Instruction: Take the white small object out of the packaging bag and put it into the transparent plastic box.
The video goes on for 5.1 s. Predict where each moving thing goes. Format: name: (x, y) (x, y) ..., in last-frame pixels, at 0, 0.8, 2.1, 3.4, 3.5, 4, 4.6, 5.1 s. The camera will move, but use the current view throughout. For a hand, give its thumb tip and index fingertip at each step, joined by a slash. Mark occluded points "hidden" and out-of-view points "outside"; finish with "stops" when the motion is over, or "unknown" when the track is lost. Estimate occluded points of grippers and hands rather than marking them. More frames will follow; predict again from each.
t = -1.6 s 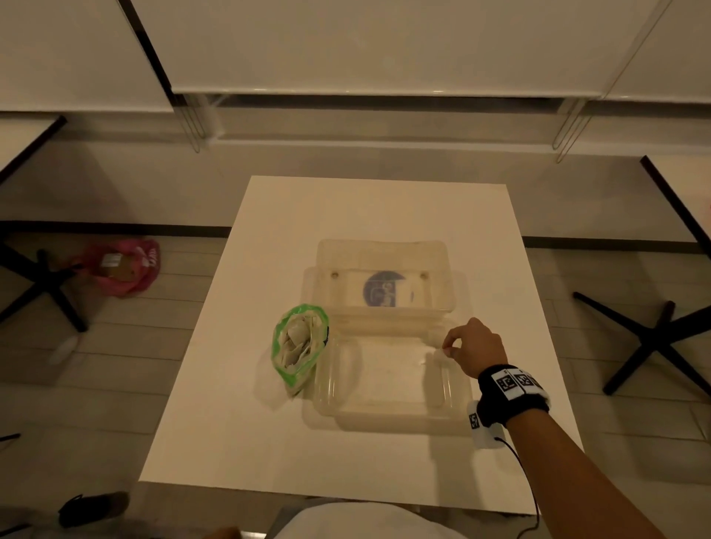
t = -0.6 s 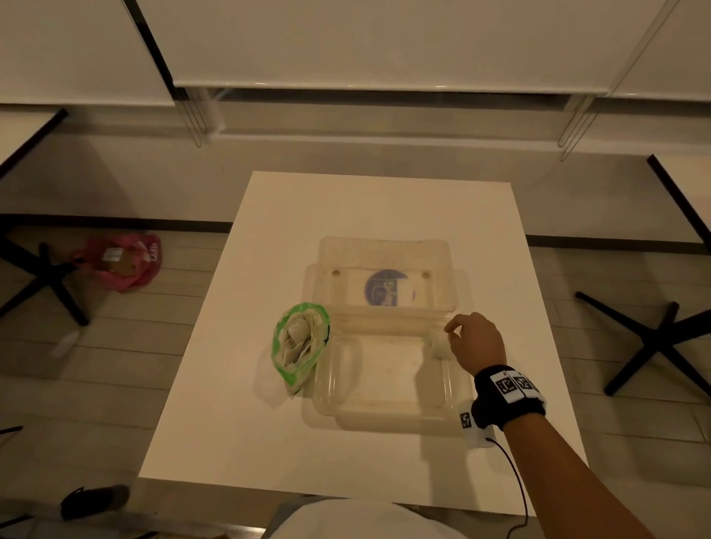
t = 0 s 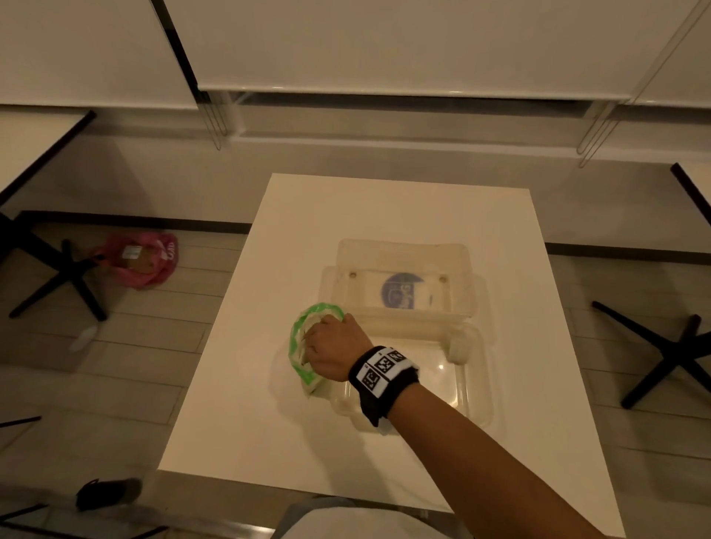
small white pouch: hidden (338, 330) (376, 322) (394, 319) (396, 319) stops

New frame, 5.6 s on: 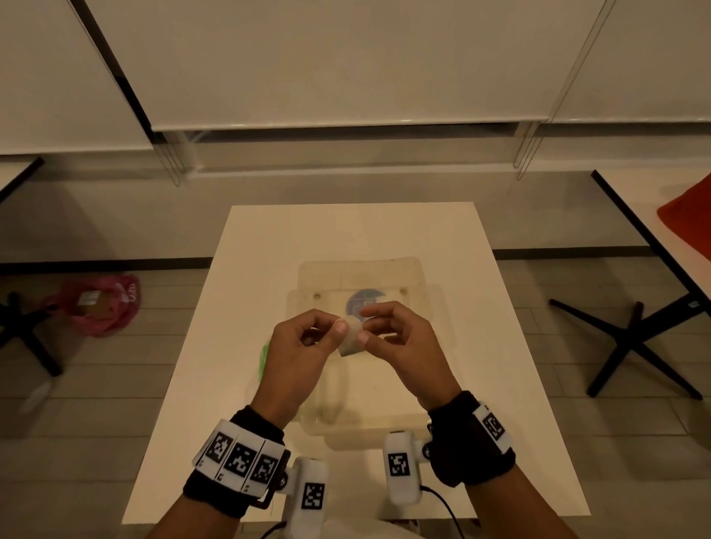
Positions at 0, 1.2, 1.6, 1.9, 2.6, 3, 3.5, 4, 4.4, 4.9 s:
small white pouch: (351, 336) (364, 343) (408, 340) (423, 364) hidden hidden (422, 364) stops
left hand: (342, 323)/(345, 329) (358, 344)/(359, 346) (323, 399)/(325, 403) (271, 511)/(258, 528) unknown
right hand: (357, 336)/(362, 314) (367, 323)/(367, 325) (414, 329)/(414, 330) (429, 358)/(430, 358) unknown

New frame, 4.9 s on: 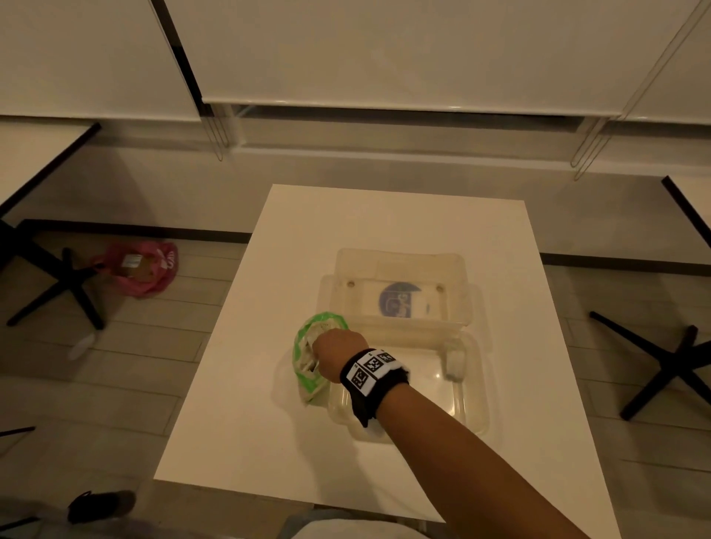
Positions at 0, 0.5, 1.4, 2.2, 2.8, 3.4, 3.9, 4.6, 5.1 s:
small white pouch: hidden hidden (374, 327) (393, 326) (398, 332) (405, 335) (400, 340) (407, 329) (408, 329)

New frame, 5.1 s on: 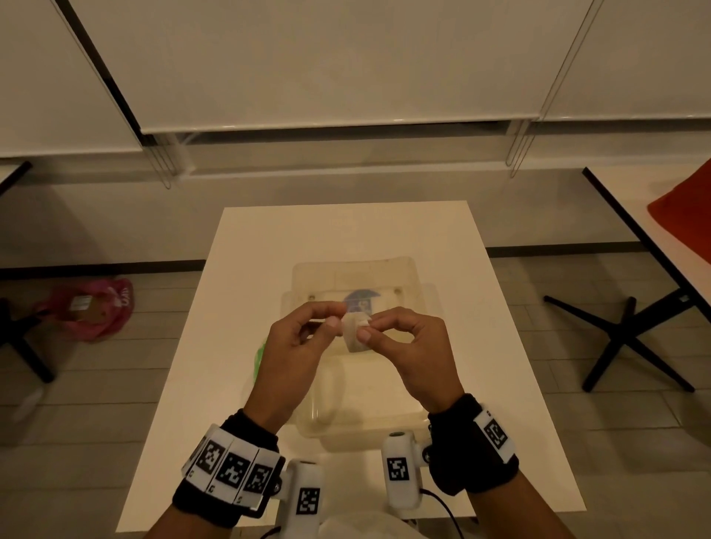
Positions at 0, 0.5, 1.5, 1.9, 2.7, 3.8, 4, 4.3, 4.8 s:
small white pouch: (355, 331) (356, 335) (357, 339) (395, 334) hidden hidden (418, 375) stops
left hand: (338, 322)/(346, 311) (347, 319)/(349, 328) (361, 338)/(361, 332) (305, 421)/(307, 423) unknown
right hand: (360, 332)/(367, 334) (368, 315)/(365, 308) (360, 321)/(358, 322) (400, 323)/(401, 326) unknown

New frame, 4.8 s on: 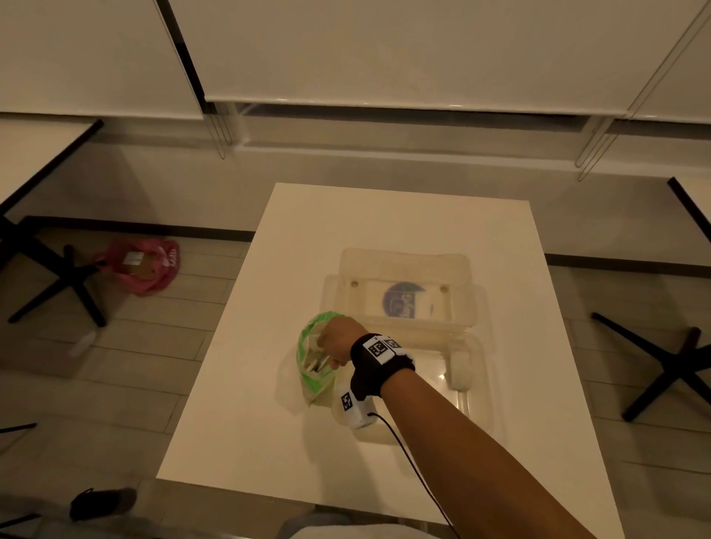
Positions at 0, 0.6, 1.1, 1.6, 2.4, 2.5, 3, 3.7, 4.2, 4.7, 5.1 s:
small white pouch: hidden (349, 337) (370, 338) (390, 337) (397, 349) (397, 348) (398, 345) (403, 343) stops

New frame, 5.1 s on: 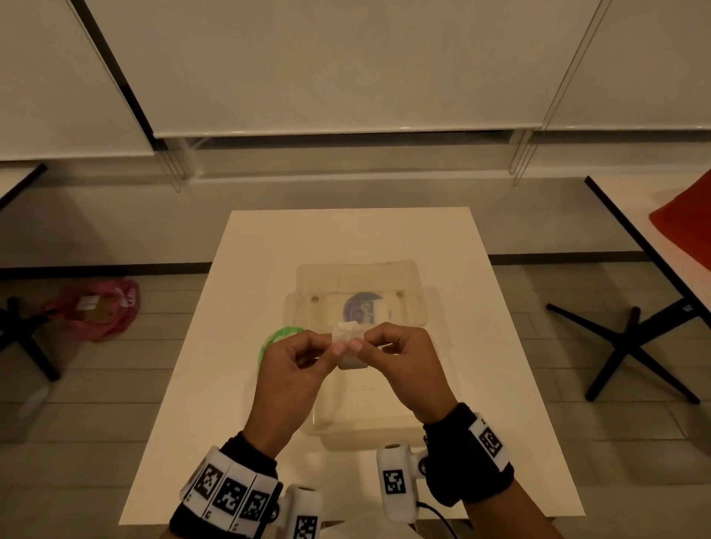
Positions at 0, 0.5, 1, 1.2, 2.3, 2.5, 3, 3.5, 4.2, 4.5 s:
small white pouch: (350, 345) (347, 352) (353, 355) (355, 357) (429, 384) (428, 384) (424, 385) stops
left hand: (340, 347)/(341, 345) (338, 349)/(333, 348) (355, 356)/(339, 353) (359, 357)/(337, 355) (270, 494)/(258, 507) unknown
right hand: (353, 343)/(356, 350) (362, 322)/(365, 318) (351, 326)/(354, 331) (352, 333)/(353, 333) (433, 375)/(430, 375) unknown

